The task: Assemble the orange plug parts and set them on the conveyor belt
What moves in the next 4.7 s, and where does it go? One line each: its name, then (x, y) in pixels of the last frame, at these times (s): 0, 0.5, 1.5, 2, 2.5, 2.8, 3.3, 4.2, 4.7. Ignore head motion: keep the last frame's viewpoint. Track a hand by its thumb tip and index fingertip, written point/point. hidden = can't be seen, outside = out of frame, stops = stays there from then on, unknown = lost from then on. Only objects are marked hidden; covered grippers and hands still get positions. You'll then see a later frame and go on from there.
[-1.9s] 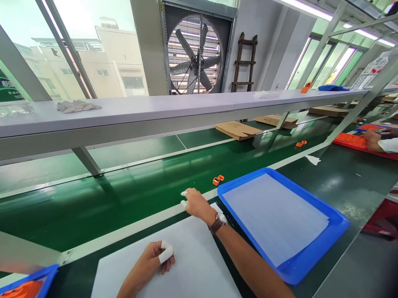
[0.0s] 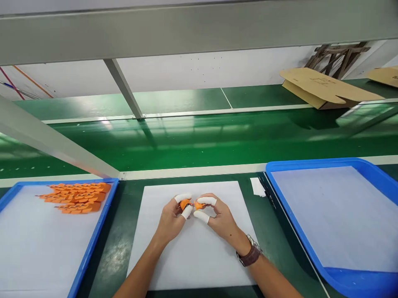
orange two-part plug: (192, 204) (194, 205) (198, 206) (198, 202) (198, 204) (198, 207) (171, 216) (29, 240) hidden
left hand: (191, 206)/(192, 200) (191, 203)/(192, 199) (194, 211)/(199, 199) (193, 209)/(197, 196) (195, 212)/(197, 197) (196, 214)/(197, 199) (175, 218)/(170, 204) (57, 226)/(49, 217) (132, 213)/(133, 201)
right hand: (197, 213)/(198, 204) (200, 211)/(196, 205) (202, 208)/(199, 204) (208, 196)/(201, 202) (204, 203)/(199, 201) (205, 201)/(199, 202) (203, 210)/(197, 207) (202, 212)/(196, 204) (184, 205)/(183, 207)

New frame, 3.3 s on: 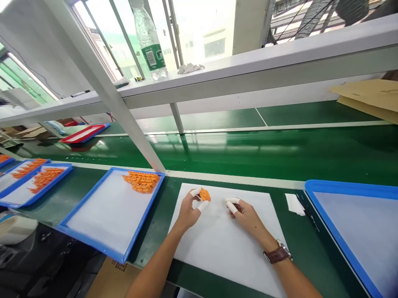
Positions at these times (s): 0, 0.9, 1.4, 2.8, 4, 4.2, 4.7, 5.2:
orange two-part plug: (205, 195) (125, 192) hidden hidden hidden hidden hidden hidden
left hand: (206, 203)/(203, 191) (132, 192)/(129, 186) (181, 185)/(181, 179) (227, 192)/(222, 207) (222, 185)/(223, 188) (220, 182)/(223, 189) (225, 185)/(224, 189) (223, 182)/(224, 188)
right hand: (230, 205)/(225, 203) (229, 209)/(224, 202) (214, 194)/(212, 197) (224, 192)/(217, 193) (225, 183)/(221, 180) stops

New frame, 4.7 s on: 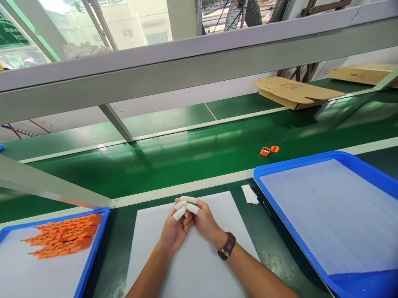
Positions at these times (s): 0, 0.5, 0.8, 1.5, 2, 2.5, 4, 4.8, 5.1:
orange two-part plug: (269, 151) (269, 151) (269, 151) (269, 151) (269, 151) (269, 151) (269, 151) (217, 214) (162, 275)
left hand: (185, 206)/(185, 212) (183, 204)/(185, 211) (183, 204)/(184, 211) (181, 206)/(183, 212) (182, 207)/(183, 214) (183, 207)/(184, 210) (194, 188)/(189, 178) (186, 194)/(179, 185) (177, 223)/(171, 213)
right hand: (186, 205)/(180, 199) (186, 205)/(178, 200) (184, 208)/(179, 200) (183, 208)/(178, 202) (183, 209)/(178, 202) (184, 208)/(178, 201) (199, 206)/(193, 208) (200, 212)/(195, 215) (227, 249)/(224, 271)

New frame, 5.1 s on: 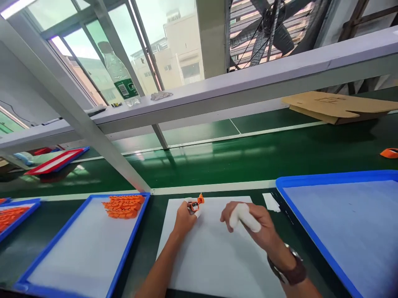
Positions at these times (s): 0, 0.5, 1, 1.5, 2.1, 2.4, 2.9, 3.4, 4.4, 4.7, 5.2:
orange two-part plug: (195, 204) (190, 206) (193, 210) (192, 206) (194, 199) (197, 199) (198, 197) (200, 195) (202, 199) (182, 202) (89, 213)
left hand: (200, 210)/(196, 202) (198, 213)/(198, 203) (204, 219)/(204, 207) (198, 213)/(201, 206) (199, 212)/(201, 207) (202, 217)/(203, 204) (203, 216)/(205, 206) (204, 215)/(206, 205) (205, 215)/(202, 204) (193, 211)/(189, 200) (102, 214)/(90, 215)

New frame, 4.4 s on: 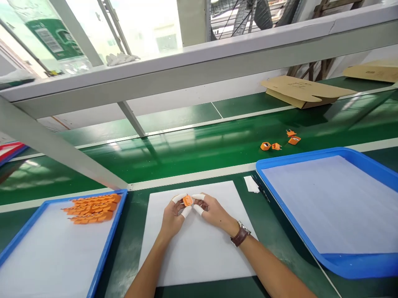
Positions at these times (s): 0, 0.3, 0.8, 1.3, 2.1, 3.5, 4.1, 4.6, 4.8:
orange two-part plug: (188, 200) (174, 199) (45, 230) (67, 230) hidden hidden hidden hidden hidden
orange two-part plug: (271, 147) (271, 147) (271, 147) (271, 147) (271, 147) (261, 144) (271, 199) (226, 217) (194, 220)
orange two-part plug: (293, 137) (293, 137) (293, 137) (293, 137) (293, 137) (247, 139) (226, 184) (221, 187) (221, 187)
left hand: (190, 207)/(187, 196) (178, 205)/(173, 194) (58, 227)/(39, 231) (72, 232)/(69, 225) (152, 197)/(150, 189) (244, 151)/(243, 147) (211, 194)/(225, 186) (189, 202)/(195, 194) (186, 210)/(189, 195)
right hand: (197, 206)/(190, 198) (200, 211)/(188, 208) (199, 212)/(189, 208) (197, 212)/(189, 207) (196, 203)/(197, 208) (203, 202)/(205, 202) (195, 215)/(192, 215) (197, 208)/(189, 206) (199, 196)/(190, 193)

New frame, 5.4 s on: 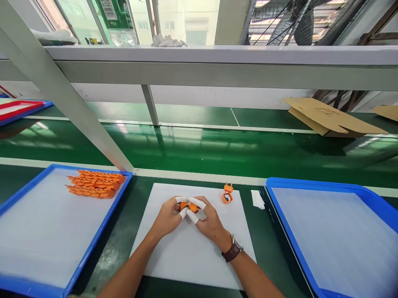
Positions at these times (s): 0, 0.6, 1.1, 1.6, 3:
orange two-part plug: (188, 207) (188, 202) (188, 203) (195, 201) (192, 200)
right hand: (192, 212)/(190, 199) (192, 208)/(190, 203) (193, 208)/(191, 202) (198, 202)/(196, 197) (198, 205)/(193, 197)

